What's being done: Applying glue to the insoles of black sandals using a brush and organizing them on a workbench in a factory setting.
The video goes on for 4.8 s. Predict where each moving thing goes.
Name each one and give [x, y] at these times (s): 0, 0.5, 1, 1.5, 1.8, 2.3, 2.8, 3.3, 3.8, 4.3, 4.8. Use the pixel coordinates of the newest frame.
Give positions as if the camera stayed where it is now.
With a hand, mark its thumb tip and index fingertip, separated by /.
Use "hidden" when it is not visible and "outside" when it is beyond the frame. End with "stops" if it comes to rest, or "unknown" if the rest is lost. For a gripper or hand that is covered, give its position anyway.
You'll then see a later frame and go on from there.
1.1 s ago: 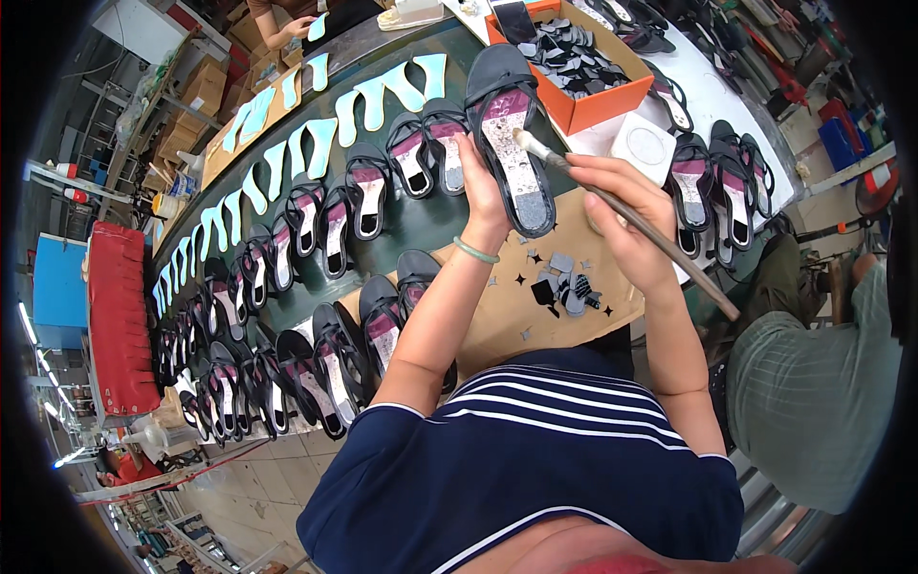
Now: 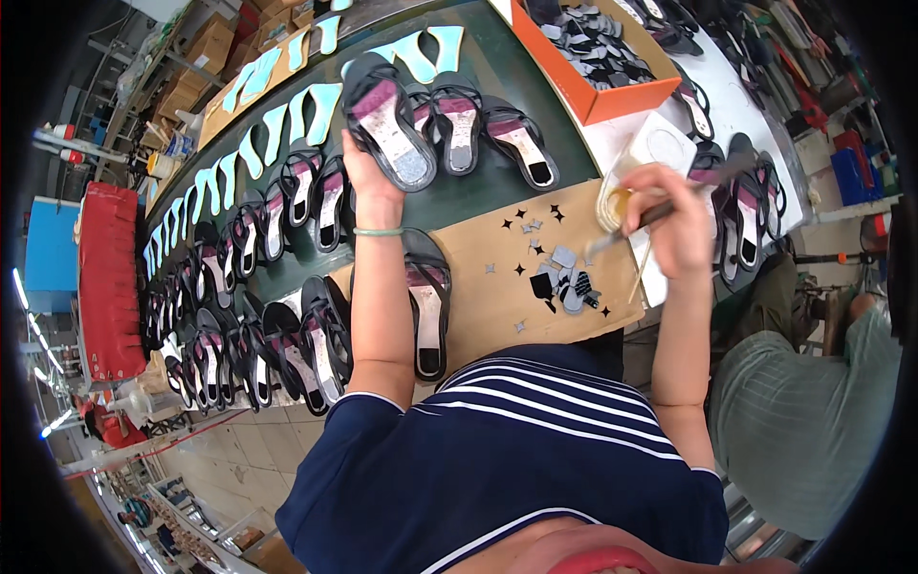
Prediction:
long-handled glue brush: [667, 210] [544, 166] [546, 159] [546, 124] [545, 110] [542, 105] [558, 64] [741, 188] [710, 249] [692, 261] [659, 241]
black sandal with grey heel patch: [387, 122] [383, 140] [379, 140] [456, 73] [500, 78] [503, 85] [506, 92] [501, 98] stops
black strappy sandal: [519, 141] [505, 129] [517, 127] [534, 108] [539, 117] [536, 125] [554, 134] stops
left hand: [347, 128]/[378, 101] [343, 144]/[376, 118] [338, 141]/[372, 115] [420, 61]/[460, 56] [471, 60]/[491, 75] [484, 76]/[497, 91] [503, 88]/[500, 99] [525, 115]/[515, 104] [298, 220]/[312, 195] [389, 313]/[370, 306] [409, 303]/[397, 304]
right hand: [669, 176]/[640, 186] [521, 186]/[553, 130] [519, 182]/[556, 122] [530, 147]/[563, 124] [534, 139]/[571, 114] [544, 139]/[572, 115] [546, 94]/[557, 94] [761, 146]/[715, 115] [731, 229]/[710, 212] [688, 244]/[677, 225] [646, 221]/[633, 208]

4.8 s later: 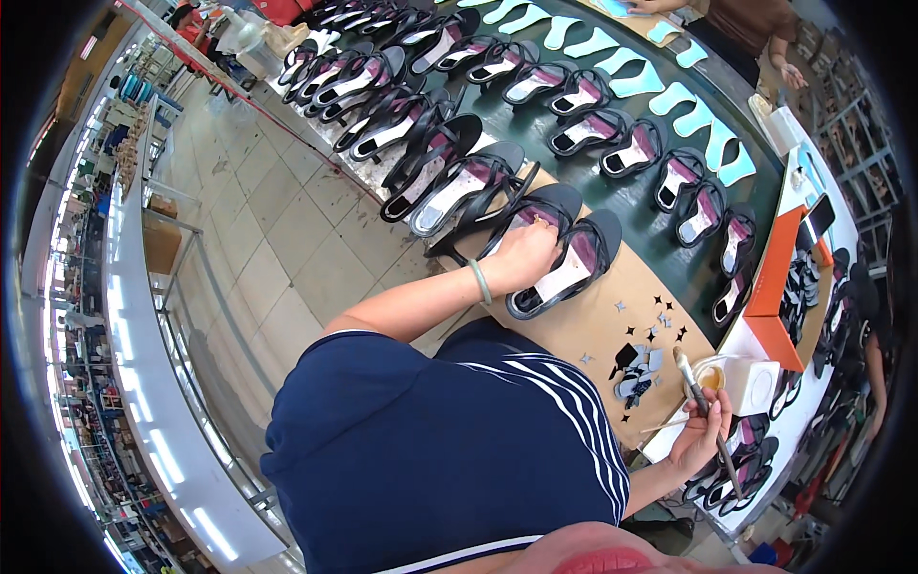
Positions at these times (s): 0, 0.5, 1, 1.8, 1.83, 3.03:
long-handled glue brush: [709, 423] [680, 328] [663, 265] [520, 270] [515, 264] [526, 274]
pair of black sandals: [555, 258] [555, 258] [567, 259] [384, 107] [381, 104] [491, 189]
black strappy sandal: [485, 218] [485, 218] [485, 218] [485, 218] [485, 218] [475, 259]
left hand: [556, 254]/[546, 242] [469, 204]/[465, 189] [567, 261]/[574, 225] [360, 87]/[364, 46] [358, 94]/[363, 53] [483, 154]/[505, 125]
right hand: [718, 406]/[721, 391] [661, 305]/[651, 308] [646, 279]/[643, 281] [549, 275]/[522, 227] [543, 270]/[515, 223] [511, 273]/[510, 240]

